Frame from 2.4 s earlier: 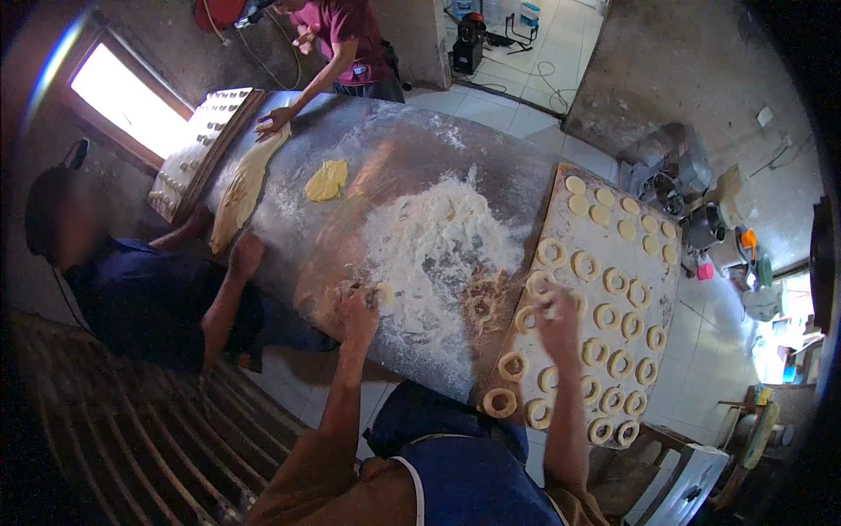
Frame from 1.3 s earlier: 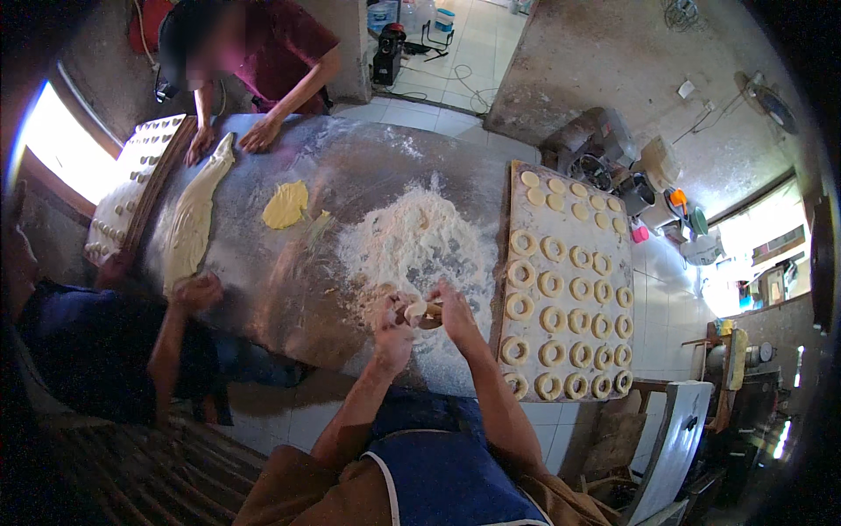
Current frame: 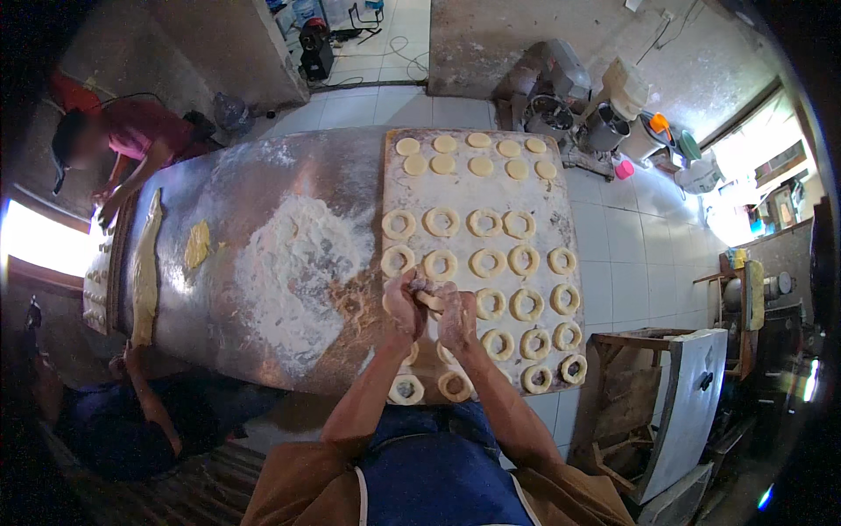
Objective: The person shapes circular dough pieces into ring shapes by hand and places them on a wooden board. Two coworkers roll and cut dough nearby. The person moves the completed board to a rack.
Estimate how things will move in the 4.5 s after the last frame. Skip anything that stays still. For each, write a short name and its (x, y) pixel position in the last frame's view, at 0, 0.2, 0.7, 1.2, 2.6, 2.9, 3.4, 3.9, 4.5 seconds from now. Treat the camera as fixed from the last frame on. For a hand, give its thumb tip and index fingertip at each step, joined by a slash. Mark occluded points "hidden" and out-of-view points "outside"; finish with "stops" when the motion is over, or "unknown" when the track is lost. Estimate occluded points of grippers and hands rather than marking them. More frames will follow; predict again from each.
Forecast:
round dough piece: (428, 300) (462, 286) (524, 260) (547, 242) (559, 223) stops
round dough piece: (545, 170) (545, 170) (545, 170) (545, 170) (519, 190) (336, 301) (328, 310) (323, 320) (354, 292)
round dough piece: (516, 168) (516, 168) (516, 168) (516, 168) (476, 210) (300, 324) stops
left hand: (417, 277)/(428, 276) (439, 262)/(452, 259) (513, 231)/(518, 241) (526, 216)/(532, 227) (467, 220)/(456, 200) (305, 326)/(292, 314) (333, 310)/(334, 303) (321, 319)/(316, 293) (340, 277)/(355, 280)
right hand: (439, 285)/(429, 299) (483, 270)/(473, 297) (538, 245)/(526, 271) (567, 226)/(549, 246) (510, 198)/(511, 192) (346, 294)/(347, 282) (343, 309)/(349, 285) (344, 288)/(337, 294) (371, 264)/(365, 280)

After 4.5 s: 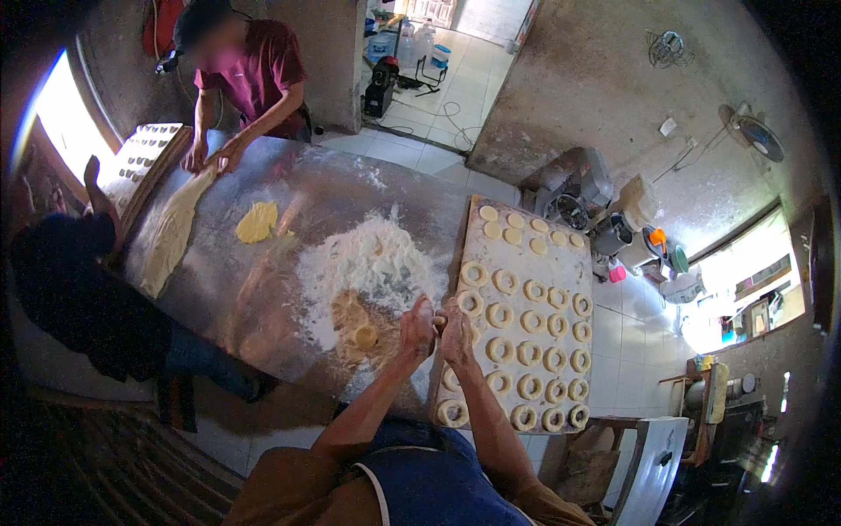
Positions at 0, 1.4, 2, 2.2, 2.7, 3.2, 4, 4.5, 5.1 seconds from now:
round dough piece: (438, 320) (584, 280) stops
round dough piece: (537, 246) (537, 246) (539, 244) (528, 247) (394, 264) (383, 304) (391, 323) (437, 315) (520, 305)
round dough piece: (513, 237) (513, 237) (499, 234) (504, 239) (390, 331) stops
left hand: (418, 305)/(426, 312) (572, 266)/(567, 262) (496, 241)/(488, 225) (501, 250)/(495, 230) (390, 333)/(374, 318) (381, 305)/(376, 296) (377, 307)/(382, 308) (418, 295)/(425, 307) (498, 284)/(503, 290)
right hand: (455, 301)/(441, 313) (583, 292)/(596, 283) (531, 252)/(538, 240) (522, 251)/(526, 242) (402, 262)/(406, 251) (394, 307)/(406, 285) (407, 289)/(393, 319) (449, 292)/(435, 311) (528, 290)/(512, 311)

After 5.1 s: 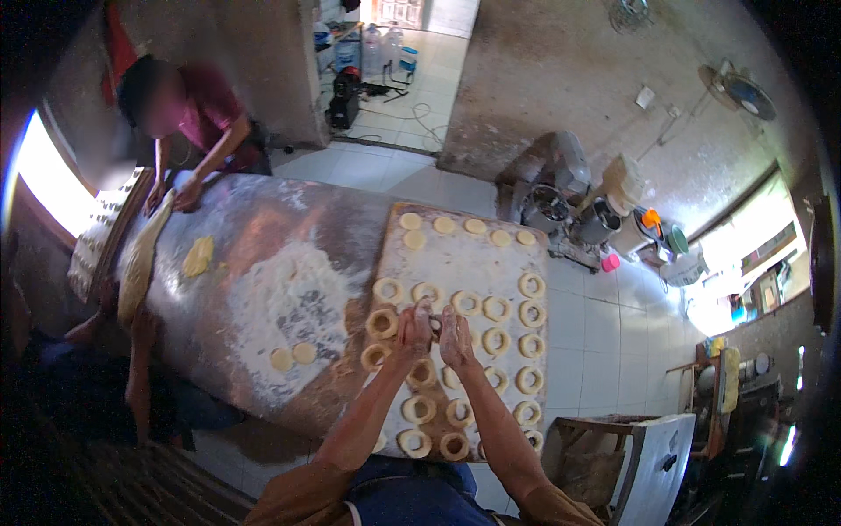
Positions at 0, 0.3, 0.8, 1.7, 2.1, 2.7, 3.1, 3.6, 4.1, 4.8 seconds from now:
round dough piece: (435, 323) (496, 299) (501, 273) stops
round dough piece: (304, 352) (304, 352) (304, 352) (319, 350) (304, 362) (324, 360) (348, 355) (421, 348) (476, 314) (462, 267)
left hand: (418, 300)/(427, 305) (470, 270)/(475, 281) (489, 269)/(485, 257) (310, 362)/(307, 345) (301, 366)/(297, 350) (304, 348)/(311, 347) (340, 339)/(345, 347) (398, 323)/(407, 323) (464, 292)/(466, 303) (458, 265)/(451, 252)
right hand: (448, 304)/(436, 328) (502, 286)/(487, 297) (530, 286)/(533, 273) (327, 363)/(330, 344) (306, 369)/(311, 338) (331, 343)/(326, 353) (356, 337)/(348, 357) (436, 332)/(424, 354) (486, 303)/(466, 309) (483, 328)/(493, 302)

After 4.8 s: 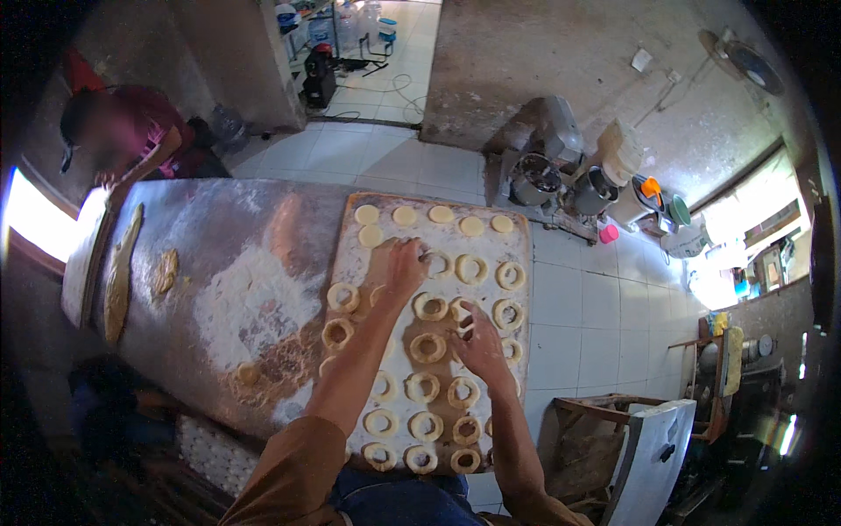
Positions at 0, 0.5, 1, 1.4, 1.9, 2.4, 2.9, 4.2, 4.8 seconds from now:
round dough piece: (247, 375) (251, 368) (255, 380) (237, 394) (270, 382) (309, 386) (368, 361) (399, 262) (399, 262)
round dough piece: (371, 235) (371, 235) (371, 235) (371, 235) (371, 235) (371, 235) (371, 235) (378, 233) (239, 367)
round dough piece: (405, 214) (405, 214) (405, 214) (405, 214) (405, 214) (405, 214) (405, 214) (412, 210) (255, 336)
left hand: (432, 260)/(424, 246) (252, 373)/(242, 361) (260, 381)/(263, 371) (250, 390)/(247, 369) (267, 367)/(275, 371) (297, 353)/(307, 366) (354, 333)/(365, 334) (382, 237)/(366, 225) (239, 373)/(229, 361)
right hand: (455, 335)/(467, 306) (404, 396)/(407, 381) (272, 380)/(275, 363) (246, 379)/(247, 361) (278, 362)/(290, 374) (313, 370)/(319, 376) (373, 346)/(376, 361) (409, 225)/(412, 207) (261, 334)/(256, 318)

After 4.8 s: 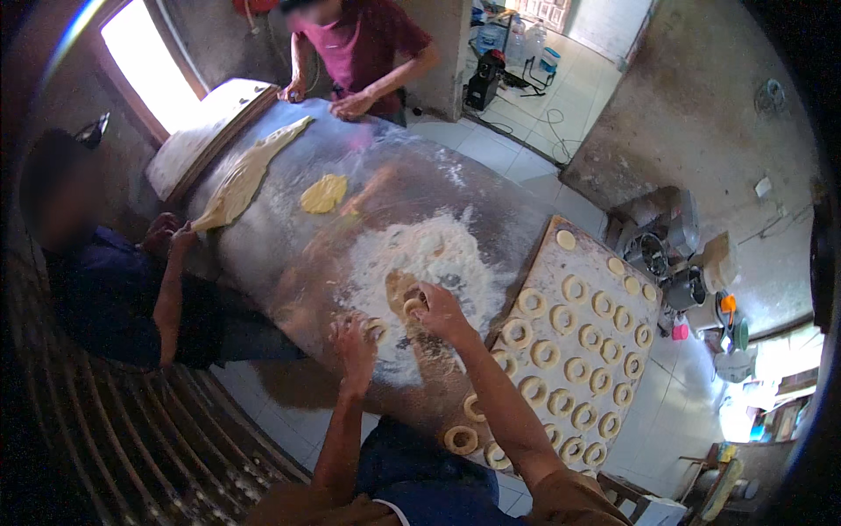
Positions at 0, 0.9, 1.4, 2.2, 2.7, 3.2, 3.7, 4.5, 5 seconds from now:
round dough piece: (376, 330) (390, 336) (416, 345) (511, 349) (557, 300) (549, 265) (547, 268) stops
round dough piece: (616, 266) (616, 266) (616, 266) (616, 266) (616, 266) (611, 263) (611, 265) (433, 283) (428, 314)
left hand: (367, 335)/(362, 319) (393, 340)/(383, 317) (412, 329)/(411, 326) (488, 322)/(496, 316) (523, 264)/(530, 271) (531, 261)/(523, 252) (556, 239)/(554, 220) (422, 298)/(417, 288) (420, 311)/(420, 299)
right hand: (420, 306)/(420, 288) (397, 338)/(397, 319) (438, 320)/(420, 345) (518, 327)/(502, 346) (560, 283)/(544, 289) (591, 265)/(608, 253) (602, 267)/(605, 259) (439, 288)/(444, 280) (428, 321)/(437, 293)

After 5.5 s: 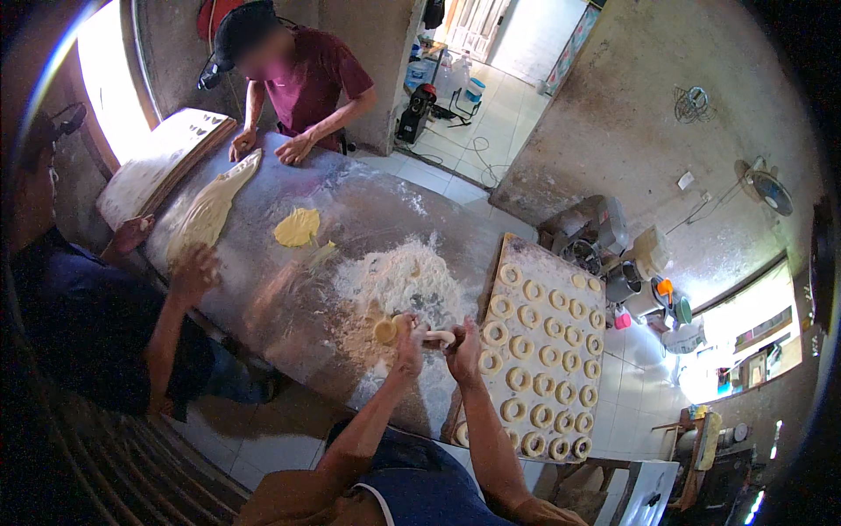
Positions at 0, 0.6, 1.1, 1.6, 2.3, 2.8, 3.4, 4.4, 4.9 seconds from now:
round dough piece: (438, 338) (468, 338) (506, 320) (523, 292) (512, 254) (518, 252) stops
round dough piece: (580, 280) (580, 280) (580, 280) (580, 280) (577, 274) (574, 278) (442, 297) (443, 339) (480, 341)
left hand: (419, 328)/(416, 322) (452, 320)/(459, 328) (489, 296)/(500, 304) (509, 276)/(513, 281) (500, 249)/(497, 238) (469, 299)/(462, 293) (427, 320)/(421, 313) (428, 328)/(429, 327) (461, 321)/(465, 327)
right hand: (461, 320)/(438, 331) (475, 321)/(466, 339) (521, 308)/(509, 328) (535, 279)/(519, 297) (550, 276)/(560, 262) (561, 286)/(564, 277) (447, 299)/(455, 294) (460, 321)/(441, 343) (487, 327)/(475, 339)

